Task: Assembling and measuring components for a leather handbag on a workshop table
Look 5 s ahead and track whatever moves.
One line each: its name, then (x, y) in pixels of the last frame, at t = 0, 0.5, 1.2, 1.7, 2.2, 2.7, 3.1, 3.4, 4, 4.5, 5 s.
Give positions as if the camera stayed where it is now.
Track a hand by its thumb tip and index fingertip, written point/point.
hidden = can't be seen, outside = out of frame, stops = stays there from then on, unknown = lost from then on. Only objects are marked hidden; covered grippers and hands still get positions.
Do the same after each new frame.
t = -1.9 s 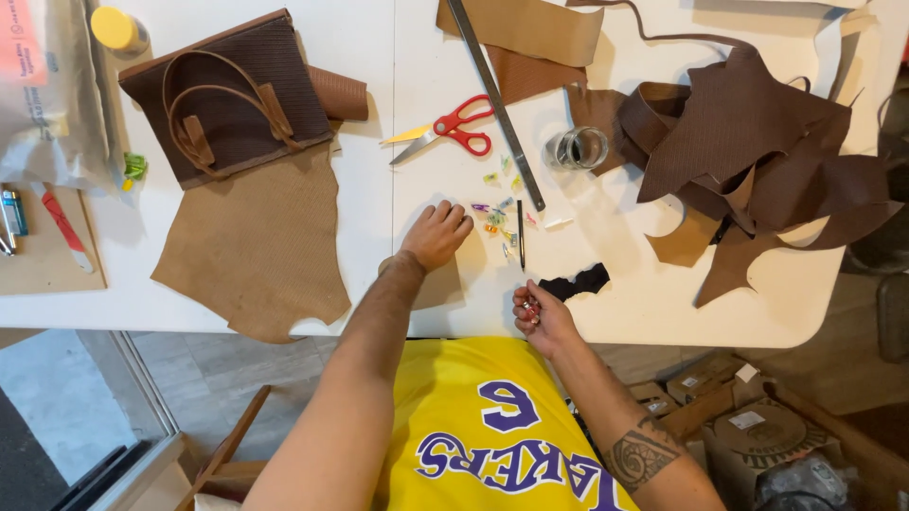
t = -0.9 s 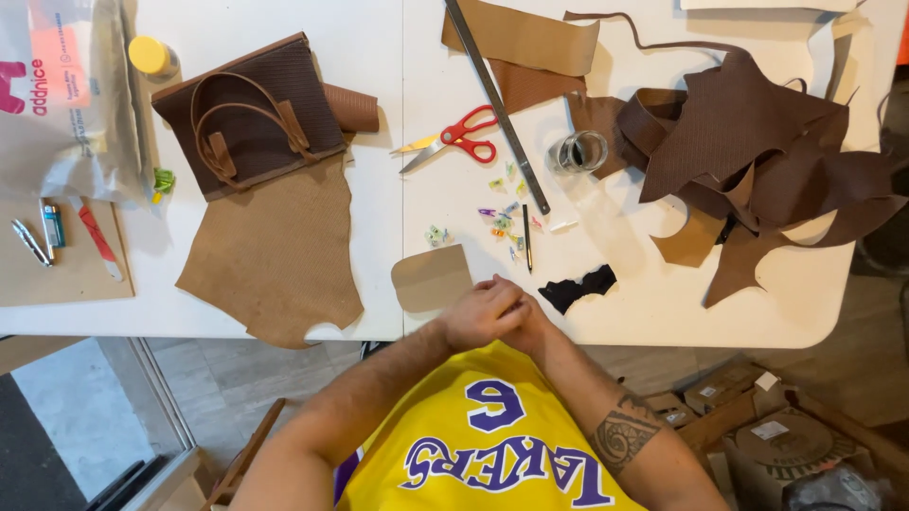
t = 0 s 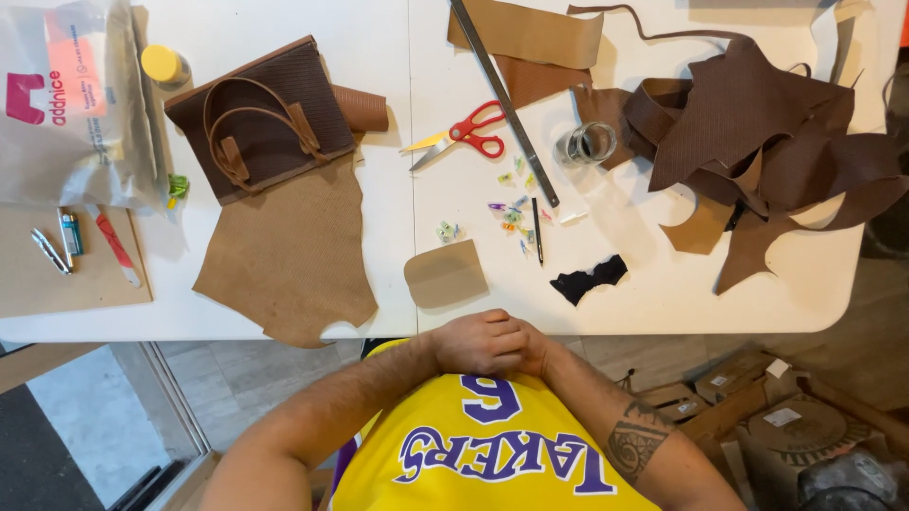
bunch of small colorful clips: hidden (506, 334) (528, 305) (533, 308) (539, 311) (545, 305) (570, 315) (567, 309) (562, 303) (526, 278) (452, 259)
left hand: (533, 372)/(523, 355) (469, 234)/(468, 219) (462, 227)/(463, 229) (540, 301)/(541, 301) (447, 257)/(456, 253) (552, 265)/(550, 233) (537, 246)/(531, 193) (544, 254)/(535, 197) (514, 201)/(508, 196) (456, 263)/(467, 267) (419, 232)/(444, 233)
right hand: (499, 317)/(501, 327) (493, 314)/(486, 332) (520, 278)/(508, 292) (515, 266)/(499, 276) (530, 284)/(516, 295) (541, 281)/(532, 289) (565, 290)/(552, 298) (563, 285)/(550, 293) (557, 279)/(544, 287) (522, 251)/(507, 258) (465, 225)/(439, 227)

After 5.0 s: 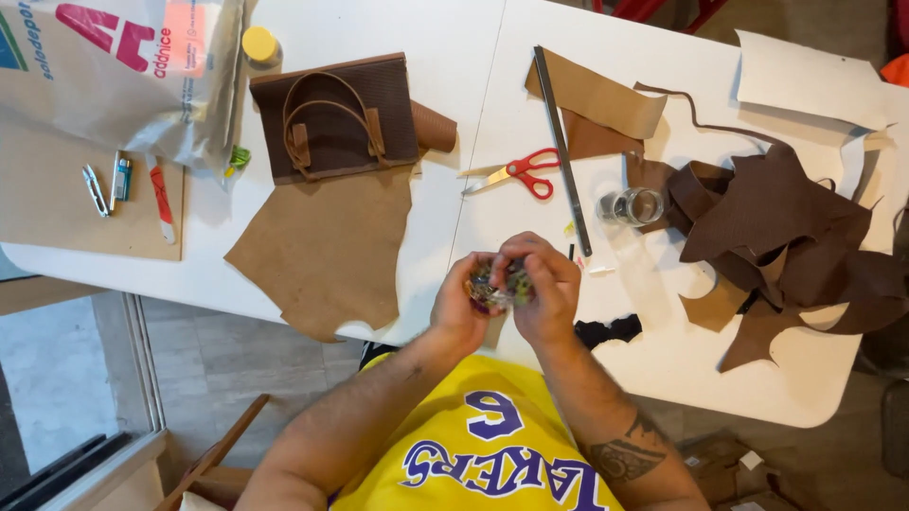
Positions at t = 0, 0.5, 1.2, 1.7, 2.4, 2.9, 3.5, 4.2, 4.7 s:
bunch of small colorful clips: (500, 284) (474, 263) (516, 279) (591, 242) (663, 205) (669, 209) (634, 213) stops
left hand: (474, 252)/(495, 259) (468, 228)/(488, 222) (526, 248)/(547, 248) (668, 272)/(682, 267) (650, 168)/(673, 178) (664, 166)/(691, 170) (564, 231)/(567, 217) (555, 260)/(560, 247) (564, 239)/(565, 233)
right hand: (536, 255)/(508, 252) (455, 282)/(443, 266) (594, 260)/(586, 223) (668, 246)/(650, 232) (720, 182)/(693, 182) (725, 193)/(717, 172) (628, 274)/(628, 254) (574, 291)/(571, 275) (626, 255)/(632, 247)

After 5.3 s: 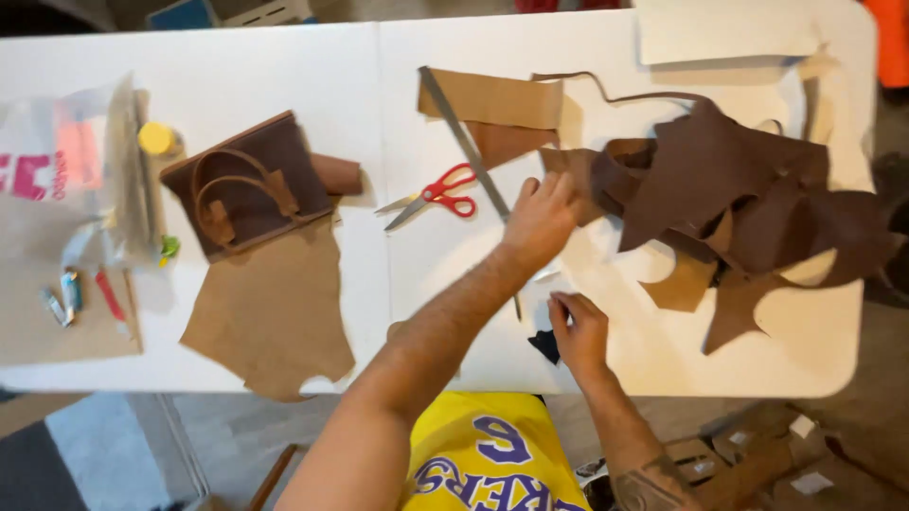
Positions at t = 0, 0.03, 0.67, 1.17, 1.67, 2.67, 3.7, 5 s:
small glass jar: (460, 244) (455, 246) (344, 283) stops
bunch of dark brown leather scraps: (736, 192) (736, 192) (736, 192) (736, 192) (729, 197) (791, 94) (675, 268) (675, 268)
left hand: (572, 227)/(575, 204) (574, 239)/(578, 196) (340, 306)/(323, 269) (368, 330)/(336, 292) (480, 399)/(458, 367) (457, 444)/(438, 420) (362, 407)/(334, 384) unknown
right hand: (554, 301)/(554, 298) (548, 313)/(550, 309) (549, 415)/(549, 404) (584, 413)/(596, 387) (686, 254)/(709, 177) (878, 113)/(884, 110) (562, 410)/(565, 392) (547, 413)/(547, 390)

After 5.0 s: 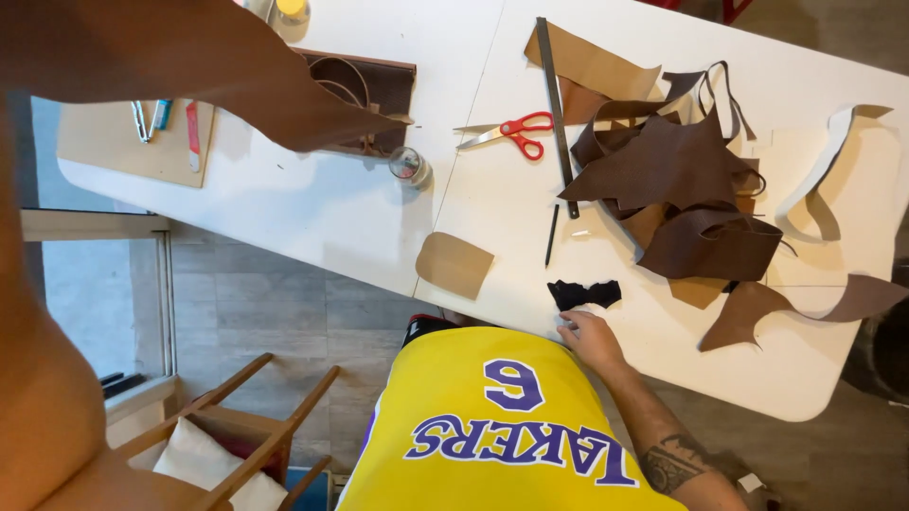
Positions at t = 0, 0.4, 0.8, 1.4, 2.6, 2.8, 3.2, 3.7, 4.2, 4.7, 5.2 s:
large tan leather piece: hidden hidden (531, 164) (624, 147) (584, 141) stops
rounded cardboard template: (454, 265) (454, 265) (454, 265) (454, 265) (454, 265) (465, 262) (462, 269) (690, 162) stops
flat red and white nail file: (193, 135) (193, 135) (193, 135) (193, 135) (193, 135) (193, 135) (193, 135) (193, 135) (193, 135) (199, 126) (347, 233)
right hand: (557, 329)/(560, 315) (587, 208)/(576, 170) (664, 173)/(663, 155) (716, 219)/(767, 204) (554, 310)/(550, 290) (505, 293)/(510, 263) (479, 264)/(481, 255) (617, 185)/(614, 194) (397, 280)/(405, 270) (377, 275)/(389, 271) (395, 253)/(404, 243)

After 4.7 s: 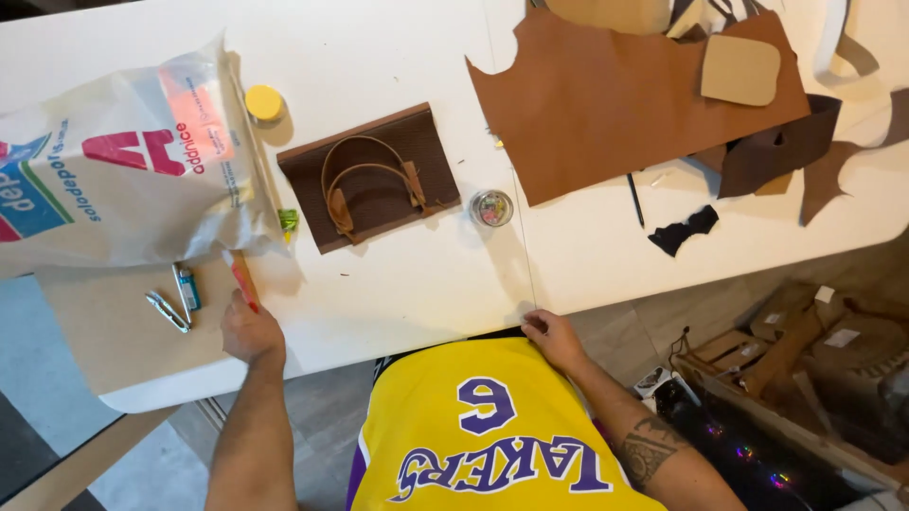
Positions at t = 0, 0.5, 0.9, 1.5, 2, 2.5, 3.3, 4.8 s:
large tan leather piece: (618, 102) (618, 102) (618, 102) (629, 101) (714, 80) (707, 91) stops
flat red and white nail file: (244, 281) (486, 311) (692, 209) (699, 193) stops
red-handled scissors: hidden hidden hidden hidden (587, 98) (595, 129) (651, 271) (530, 224)
white printed plastic shopping bag: (135, 168) (135, 168) (135, 168) (135, 168) (135, 168) (135, 168) (135, 168) outside
left hand: (259, 306)/(238, 293) (471, 322)/(481, 299) (586, 234)/(575, 208) (546, 150)/(511, 148) (693, 110)/(685, 80) (559, 149)/(559, 129) (615, 273)/(616, 253) outside/(35, 211)
right hand: (524, 328)/(525, 317) (550, 305)/(544, 289) (710, 206)/(708, 216) (674, 260)/(666, 261) (699, 246)/(690, 245) (703, 272)/(696, 268) (626, 273)/(606, 255) (476, 309)/(477, 294)

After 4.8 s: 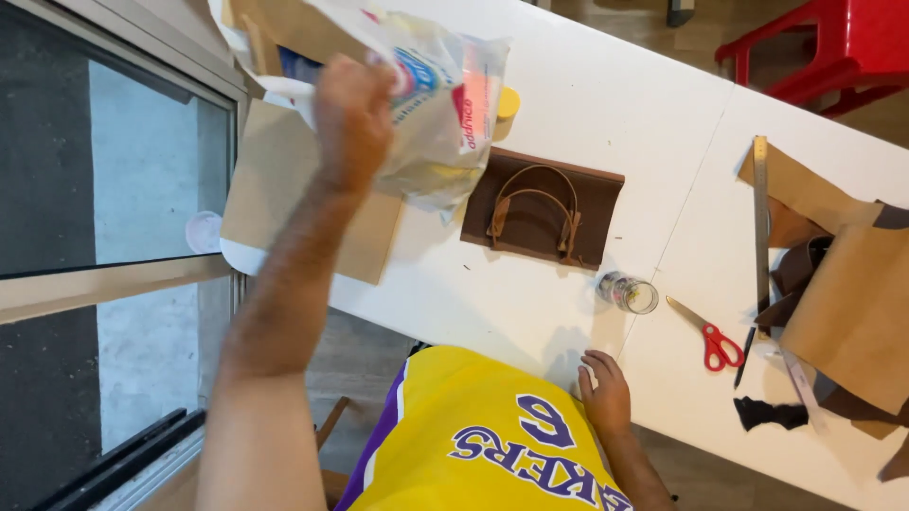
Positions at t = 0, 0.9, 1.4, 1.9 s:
white printed plastic shopping bag: (398, 99) (411, 180) (409, 186) (518, 313)
left hand: (383, 74)/(379, 107) (536, 282)/(543, 261) (309, 205)/(319, 212) (466, 264)/(494, 250)
right hand: (579, 370)/(583, 358) (521, 226)/(521, 218) (536, 197)/(533, 194) (611, 389)/(607, 384)

